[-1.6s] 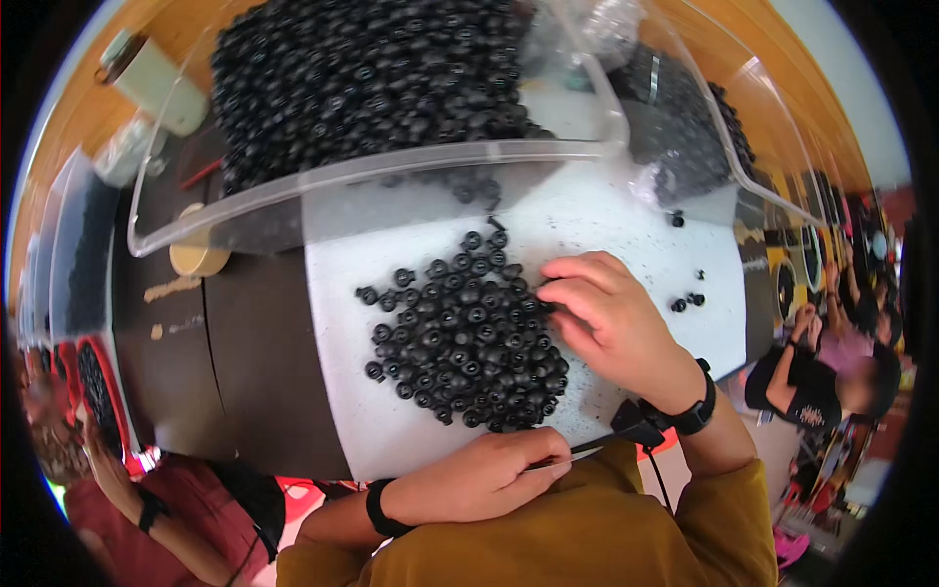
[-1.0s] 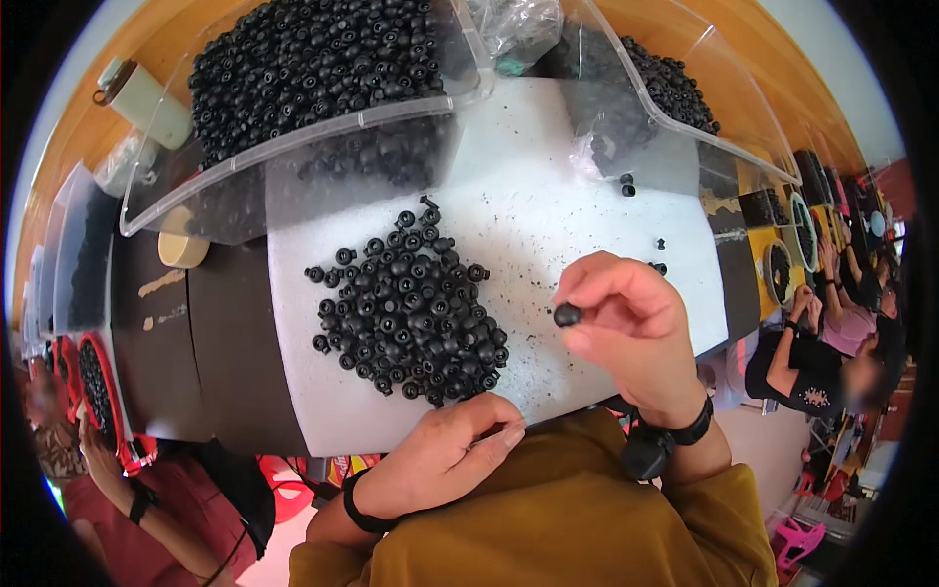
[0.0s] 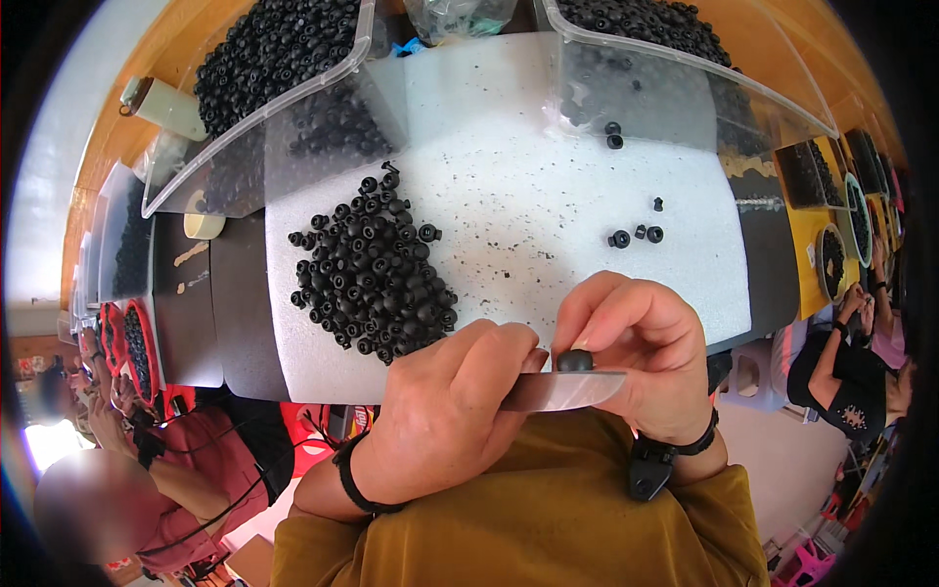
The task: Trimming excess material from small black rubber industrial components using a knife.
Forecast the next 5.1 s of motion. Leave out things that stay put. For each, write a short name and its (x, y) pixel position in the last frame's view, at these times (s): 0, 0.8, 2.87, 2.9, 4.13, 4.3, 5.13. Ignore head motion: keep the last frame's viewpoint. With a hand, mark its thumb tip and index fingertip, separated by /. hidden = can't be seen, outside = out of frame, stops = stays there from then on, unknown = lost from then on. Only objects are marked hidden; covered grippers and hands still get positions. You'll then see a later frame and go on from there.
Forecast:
small steel knife: (560, 390) (568, 388) (470, 394) (469, 395) (533, 345) (531, 352) (548, 371)
black rubber component: (428, 233) (428, 233) (456, 270) (459, 287) (586, 376) (576, 372) (576, 358)
left hand: (530, 370)/(528, 350) (534, 373)/(536, 350) (461, 389)/(465, 375) (461, 387)/(465, 373) (504, 343)/(510, 332) (502, 356)/(511, 351) (532, 365)/(530, 357)
right hand: (584, 394)/(589, 343) (588, 401)/(594, 349) (474, 277)/(469, 258) (486, 297)/(481, 275) (580, 416)/(599, 363) (574, 407)/(592, 360) (570, 382)/(588, 357)

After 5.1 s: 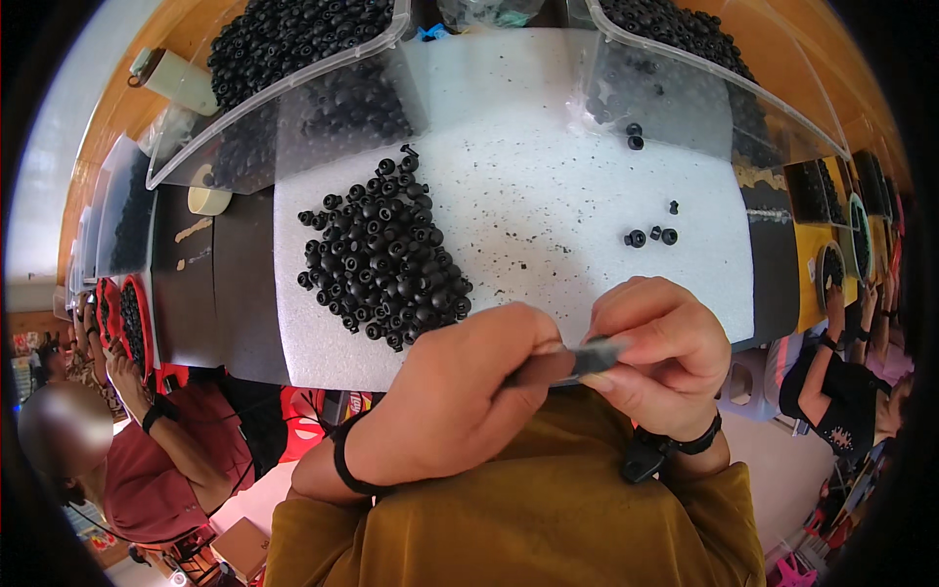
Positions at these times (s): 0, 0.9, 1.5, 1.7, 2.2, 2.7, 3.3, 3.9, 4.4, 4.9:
small steel knife: (566, 364) (592, 388) (590, 398) (593, 394) (587, 385) (526, 345) (465, 393) (463, 402) (476, 397) (498, 365)
black rubber component: (599, 352) (601, 366) (615, 360) (613, 362) (610, 363) (751, 23) hidden hidden hidden hidden
black rubber component: hidden hidden hidden hidden hidden hidden hidden (469, 191) (511, 339) (552, 348)
left hand: (551, 358)/(549, 350) (550, 369)/(554, 352) (541, 362)/(556, 345) (546, 371)/(549, 346) (528, 354)/(535, 339) (497, 341)/(497, 341) (459, 389)/(464, 384) (454, 402)/(453, 395) (476, 398)/(478, 385) (514, 364)/(517, 351)
right hand: (587, 377)/(610, 351) (590, 394)/(613, 366) (624, 382)/(616, 332) (625, 383)/(614, 335) (614, 400)/(606, 355) (758, 60)/(771, 26) (446, 178)/(424, 166) (486, 193)/(473, 181) (522, 351)/(504, 305) (563, 370)/(553, 328)

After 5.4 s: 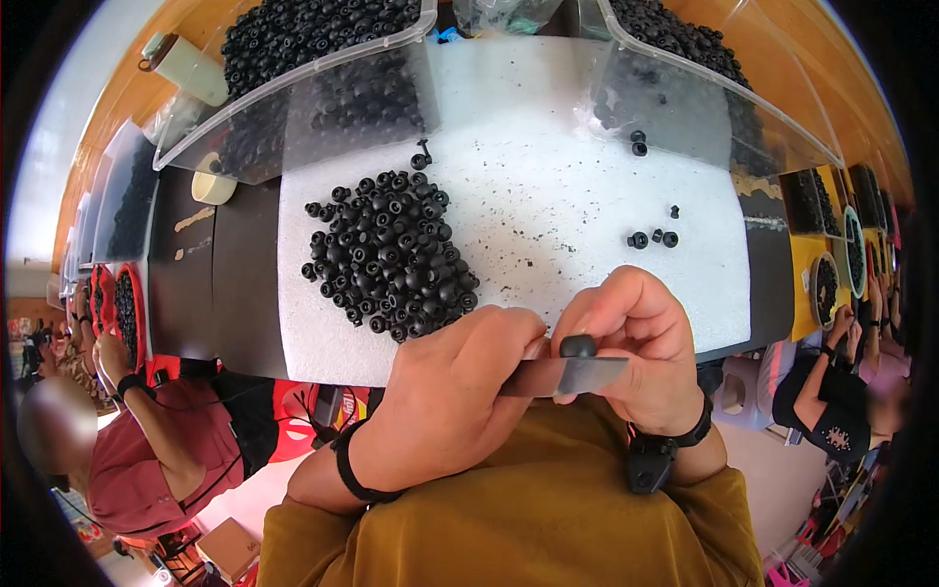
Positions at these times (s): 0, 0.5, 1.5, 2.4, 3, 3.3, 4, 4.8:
small steel knife: (563, 377) (557, 330) (561, 379) (547, 357) (504, 399) (503, 398) (533, 370) (576, 365)
black rubber component: (578, 348) (591, 385) (587, 346) (721, 18) hidden hidden hidden hidden
black rubber component: (420, 161) (420, 161) (420, 161) (420, 161) (437, 167) (446, 170) (561, 322) (602, 338)
left hand: (534, 363)/(533, 340) (528, 340)/(528, 321) (516, 364)/(524, 337) (515, 374)/(521, 361) (482, 406)/(491, 393) (483, 402)/(489, 389) (523, 374)/(521, 349) (547, 348)/(547, 328)
right hand: (591, 367)/(585, 325) (591, 420)/(597, 368) (578, 381)/(601, 343) (745, 69)/(748, 45) (450, 170)/(433, 165) (464, 172)/(453, 160) (581, 343)/(572, 284) (592, 381)/(609, 317)

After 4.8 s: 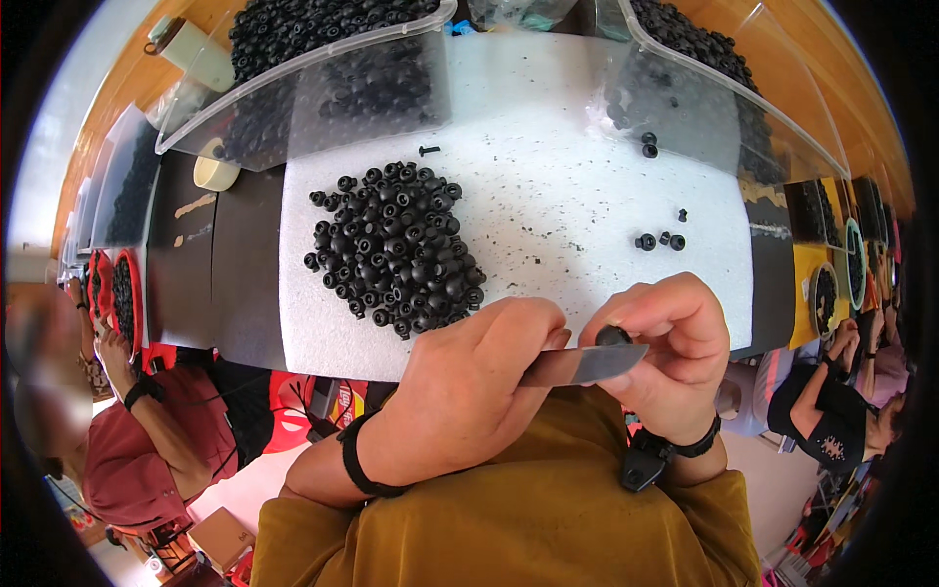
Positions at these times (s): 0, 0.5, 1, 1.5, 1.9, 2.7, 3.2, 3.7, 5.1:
small steel knife: (582, 365) (584, 363) (580, 325) (559, 365) (591, 379) (559, 324) (462, 343) (541, 301) (479, 366)
black rubber component: (612, 339) (608, 338) (604, 373) (608, 352) (600, 352) (645, 356) (586, 343) (581, 364) hidden
left hand: (554, 347)/(555, 327) (554, 343)/(551, 320) (541, 335)/(539, 318) (538, 350)/(549, 336) (539, 360)/(549, 341) (524, 338)/(521, 326) (490, 355)/(499, 350) (563, 363)/(565, 361) (470, 382)/(474, 385)
right hand: (599, 382)/(620, 319) (596, 378)/(615, 322) (591, 404)/(614, 356) (593, 389)/(627, 336) (596, 390)/(617, 349) (635, 389)/(675, 347) (591, 376)/(613, 321) (587, 391)/(596, 340) (485, 200)/(480, 181)

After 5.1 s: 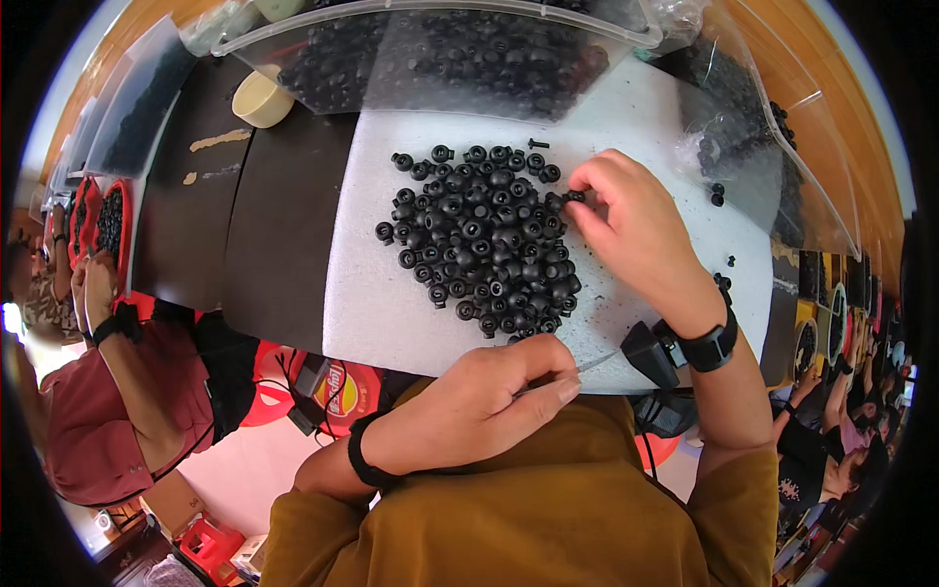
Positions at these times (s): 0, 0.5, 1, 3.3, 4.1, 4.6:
small steel knife: (572, 373) (570, 378) (631, 369) (646, 310) (521, 340) (490, 345)
black rubber component: (575, 197) (658, 319) (684, 355) (708, 426) hidden hidden
left hand: (564, 388)/(562, 391) (592, 386)/(590, 385) (665, 374)/(654, 371) (622, 325)/(628, 303) (572, 347)/(587, 322) (530, 350)/(538, 333)
right hand: (583, 209)/(581, 189) (679, 323)/(653, 291) (699, 365)/(686, 332) (690, 455)/(717, 432) (833, 193)/(849, 165) (572, 210)/(553, 191)

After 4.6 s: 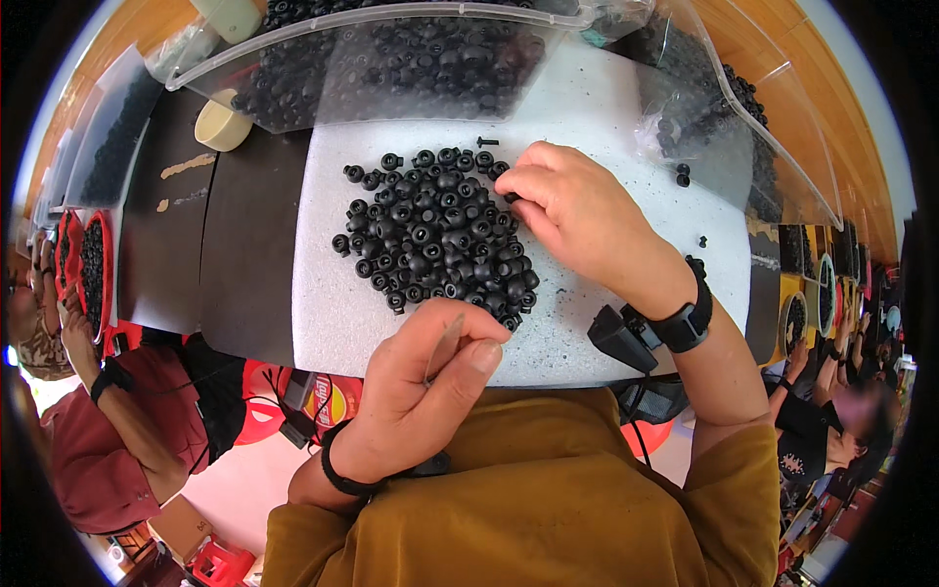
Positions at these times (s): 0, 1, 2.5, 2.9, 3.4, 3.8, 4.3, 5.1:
small steel knife: (445, 348) (643, 396) (650, 403) (648, 388) (653, 405) (654, 396) (623, 358) (511, 378)
black rubber component: (512, 197) (679, 371) (696, 376) (695, 371) (695, 377) (690, 377) (722, 379) hidden
left hand: (485, 350)/(493, 333) (606, 377)/(632, 352) (616, 388)/(645, 358) (602, 370)/(635, 343) (620, 382)/(643, 353) (613, 384)/(645, 354) (610, 359)/(616, 335) (529, 381)/(538, 359)
right hand: (528, 206)/(507, 188) (669, 398)/(688, 357) (676, 405)/(707, 365) (673, 414)/(703, 371) (677, 403)/(706, 367) (673, 404)/(701, 368) (697, 404)/(735, 367) (513, 179)/(498, 162)

